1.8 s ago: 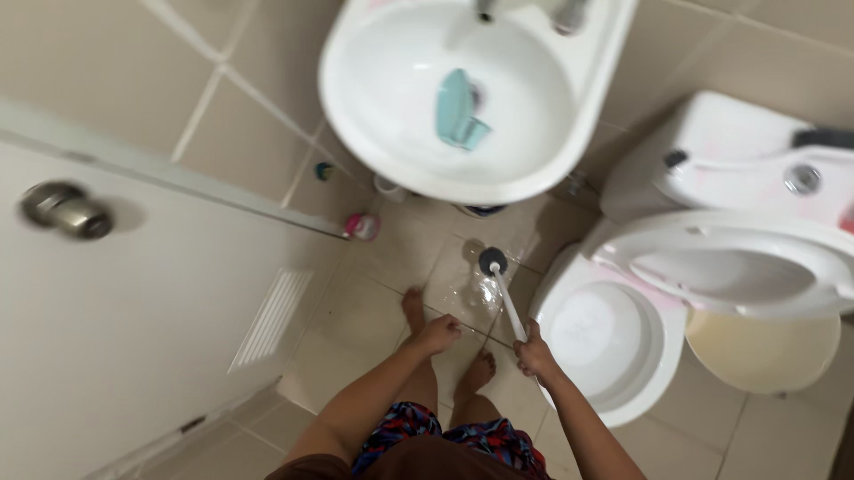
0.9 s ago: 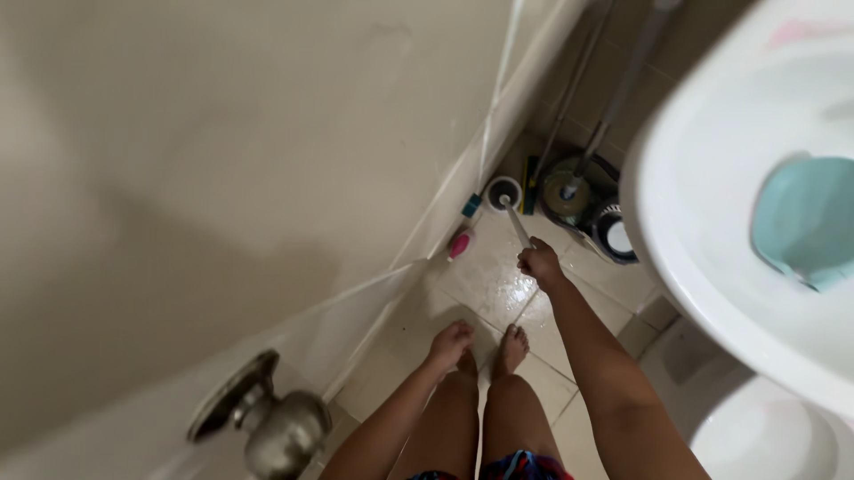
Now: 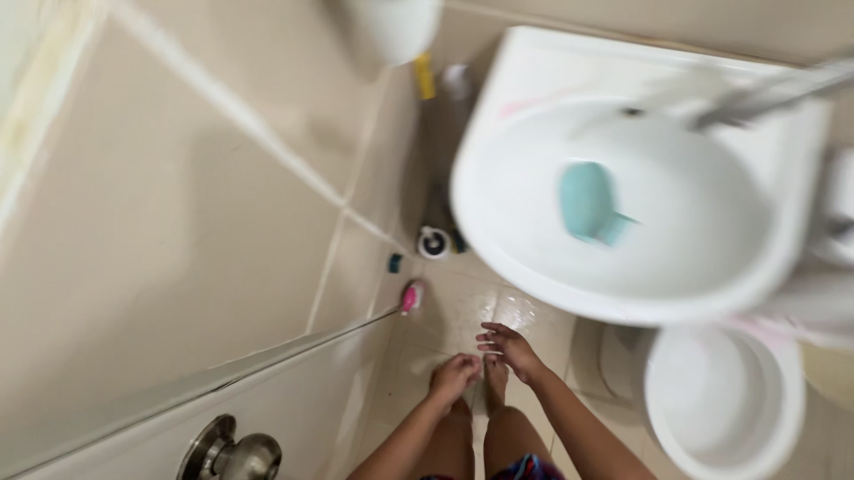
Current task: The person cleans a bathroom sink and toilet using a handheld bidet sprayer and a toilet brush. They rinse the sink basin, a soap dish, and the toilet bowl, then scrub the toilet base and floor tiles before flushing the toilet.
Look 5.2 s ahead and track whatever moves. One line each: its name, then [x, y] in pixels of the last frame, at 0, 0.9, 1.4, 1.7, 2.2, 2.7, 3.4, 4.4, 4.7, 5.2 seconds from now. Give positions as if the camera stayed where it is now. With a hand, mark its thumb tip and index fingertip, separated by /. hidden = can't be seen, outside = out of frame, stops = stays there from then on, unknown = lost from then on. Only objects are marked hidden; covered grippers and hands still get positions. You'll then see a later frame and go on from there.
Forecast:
dark handheld bidet sprayer: hidden [703, 212] [700, 227] [699, 235] outside outside outside outside [819, 321] outside
left hand: [473, 368]/[476, 364] [720, 346]/[719, 341] [647, 380]/[640, 374] [635, 371]/[628, 366] outside outside outside/[852, 343] [809, 296]/[782, 261] [690, 220]/[692, 218] [759, 173]/[771, 164]
right hand: [490, 340]/[480, 328] [733, 259]/[731, 250] [659, 209]/[661, 197] [682, 236]/[683, 227] outside outside [807, 352]/[809, 342] [816, 330]/[788, 341] [775, 326]/[757, 326] outside/[833, 262]

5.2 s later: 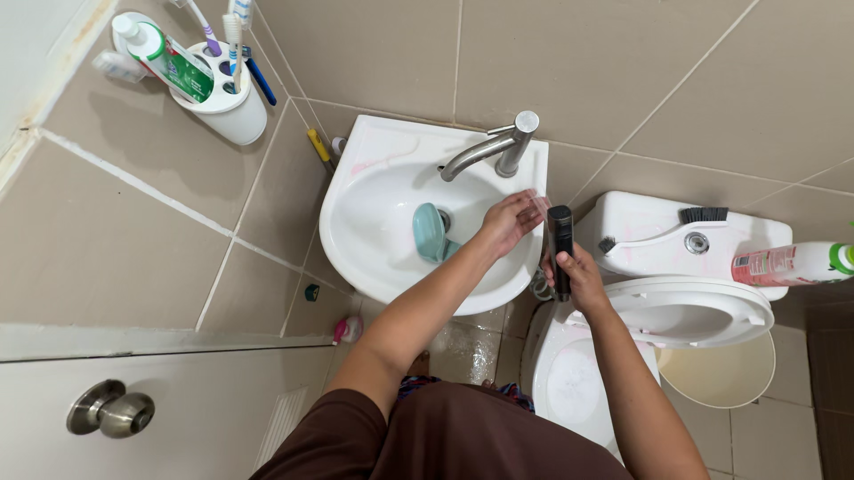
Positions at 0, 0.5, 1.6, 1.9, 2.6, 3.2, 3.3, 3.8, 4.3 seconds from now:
dark handheld bidet sprayer: [560, 249] [565, 180] [527, 173] [516, 179] [516, 195] [524, 221] [524, 228] [489, 222] [505, 230]
left hand: [523, 201]/[534, 194] [505, 191]/[511, 181] [491, 149]/[482, 137] [502, 162]/[484, 155] [447, 161]/[453, 178] [455, 175]/[470, 175] [466, 171]/[482, 171] [465, 183]/[475, 172] [505, 187]/[500, 156]
right hand: [561, 251]/[551, 257] [570, 168]/[553, 195] [523, 149]/[520, 187] [510, 157]/[511, 193] [510, 173]/[510, 206] [520, 217]/[523, 231] [521, 229]/[523, 239] [484, 239]/[499, 239] [501, 244]/[516, 248]

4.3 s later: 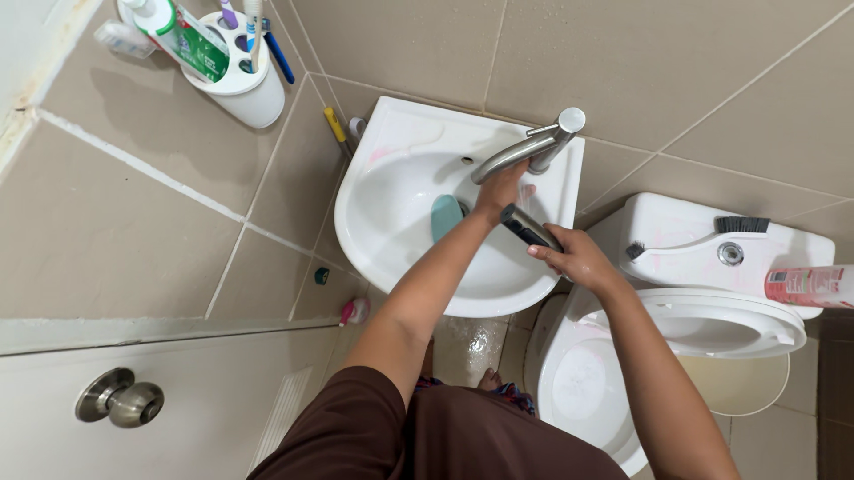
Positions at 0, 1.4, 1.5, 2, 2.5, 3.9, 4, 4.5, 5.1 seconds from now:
dark handheld bidet sprayer: [534, 235] [439, 216] [439, 218] [439, 222] [444, 218] [522, 259] stops
teal leaf-shaped soap dish tray: [446, 217] [446, 217] [446, 217] [446, 217] [446, 217] [464, 248] [463, 248] [460, 237] [474, 220]
left hand: [532, 185]/[530, 150] [410, 197]/[390, 151] [418, 189]/[410, 156] [385, 200]/[382, 175] [367, 207]/[348, 167] [451, 230]/[455, 228] [444, 237]/[453, 221] [458, 261]/[450, 224] [448, 218]/[456, 199]
right hand: [528, 250]/[542, 254] [437, 237]/[449, 222] [438, 240]/[450, 223] [443, 235]/[451, 237] [447, 229]/[454, 233] [528, 250]/[517, 270] stops

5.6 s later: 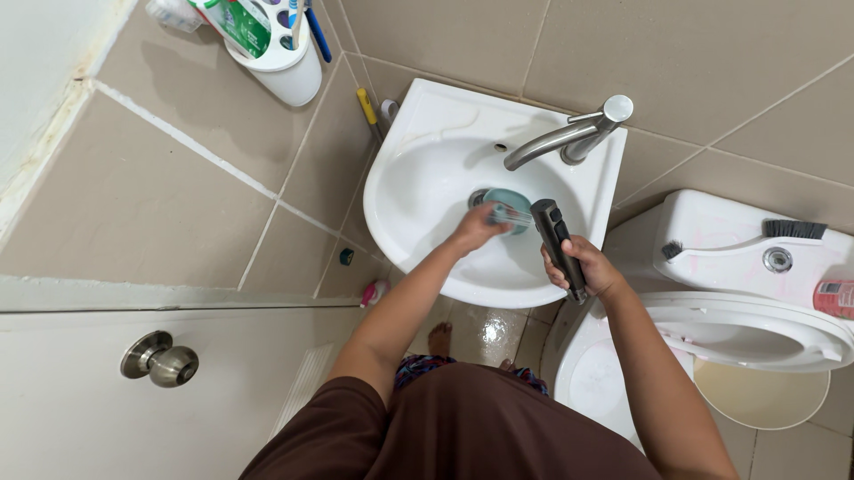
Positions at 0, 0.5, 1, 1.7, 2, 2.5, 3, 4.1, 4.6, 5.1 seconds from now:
dark handheld bidet sprayer: [559, 248] [537, 255] [528, 253] [518, 256] [522, 252] [522, 253] [521, 253] [528, 244] stops
teal leaf-shaped soap dish tray: [507, 211] [507, 211] [507, 211] [507, 211] [507, 211] [507, 211] [507, 211] [549, 236] [471, 228] [475, 227]
small teal soap dish base: [498, 216] [489, 221] [451, 219] [443, 113] [437, 96] [441, 96] [442, 101] stops
left hand: [514, 228]/[512, 213] [509, 216]/[501, 213] [454, 216]/[462, 219] [454, 125]/[447, 115] [450, 112]/[443, 101] [450, 114]/[439, 104] [448, 113]/[441, 101] [531, 265]/[551, 244] [466, 197]/[456, 206] [477, 202]/[475, 209]
right hand: [567, 239]/[551, 260] [544, 247]/[531, 266] [538, 242]/[522, 265] [526, 248]/[512, 271] [529, 242]/[515, 266] [530, 244]/[515, 267] [531, 245]/[515, 267] [539, 237]/[520, 258] [539, 231]/[521, 256] [536, 229]/[521, 254]

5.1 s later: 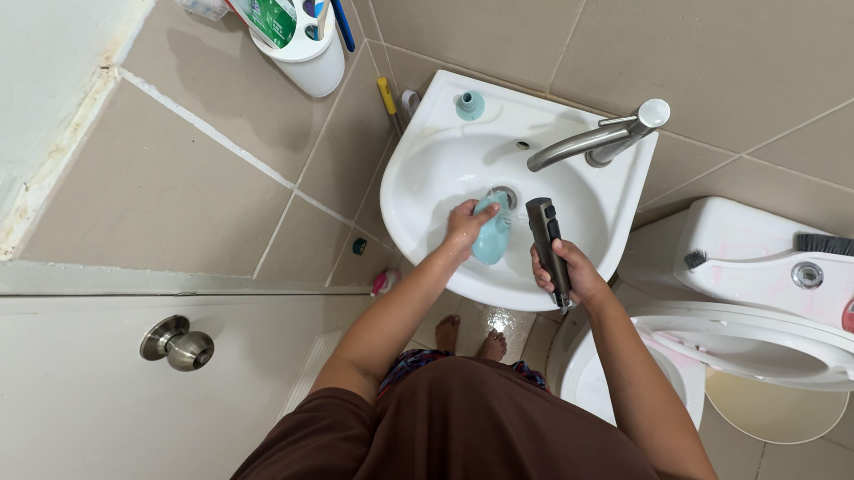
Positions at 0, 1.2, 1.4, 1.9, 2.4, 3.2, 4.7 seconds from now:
teal leaf-shaped soap dish tray: [491, 228] [482, 201] [473, 202] [507, 221] [499, 210] [476, 176] [466, 84]
left hand: [496, 204]/[493, 211] [485, 209]/[478, 215] [479, 218]/[474, 212] [500, 233]/[507, 227] [482, 225]/[485, 226] [470, 186]/[473, 180] [468, 122]/[478, 92]

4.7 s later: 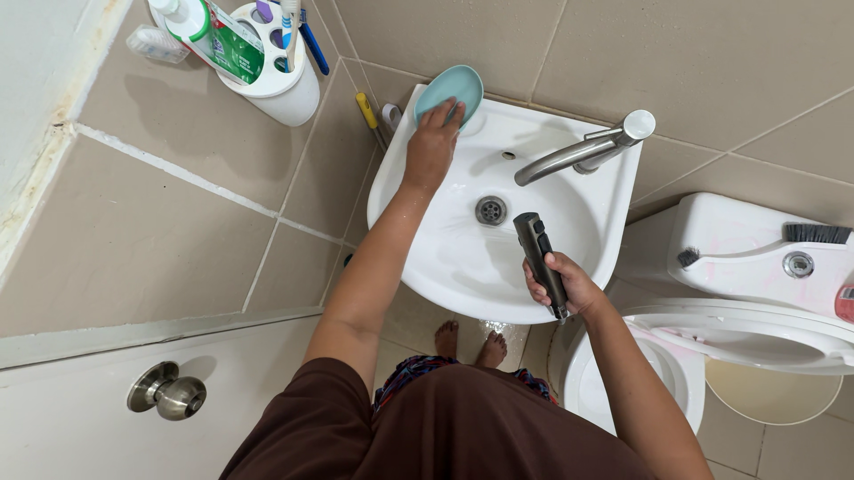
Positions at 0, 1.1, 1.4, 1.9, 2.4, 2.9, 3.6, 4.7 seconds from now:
dark handheld bidet sprayer: [542, 264] [543, 267] [542, 268] [541, 266] [539, 264] [541, 269] [551, 279] [590, 285]
left hand: [454, 135]/[462, 105] [464, 153]/[458, 106] [457, 125]/[440, 81] [449, 134]/[446, 81] [446, 156]/[451, 81] [447, 205]/[446, 203] [540, 301]/[539, 284] [497, 246]/[486, 210]
right hand: [550, 253]/[533, 276] [552, 254]/[534, 277] [550, 255]/[535, 278] [550, 255]/[534, 278] [548, 253]/[530, 277] [540, 261]/[533, 276] [559, 274]/[543, 287] [600, 278]/[579, 294]

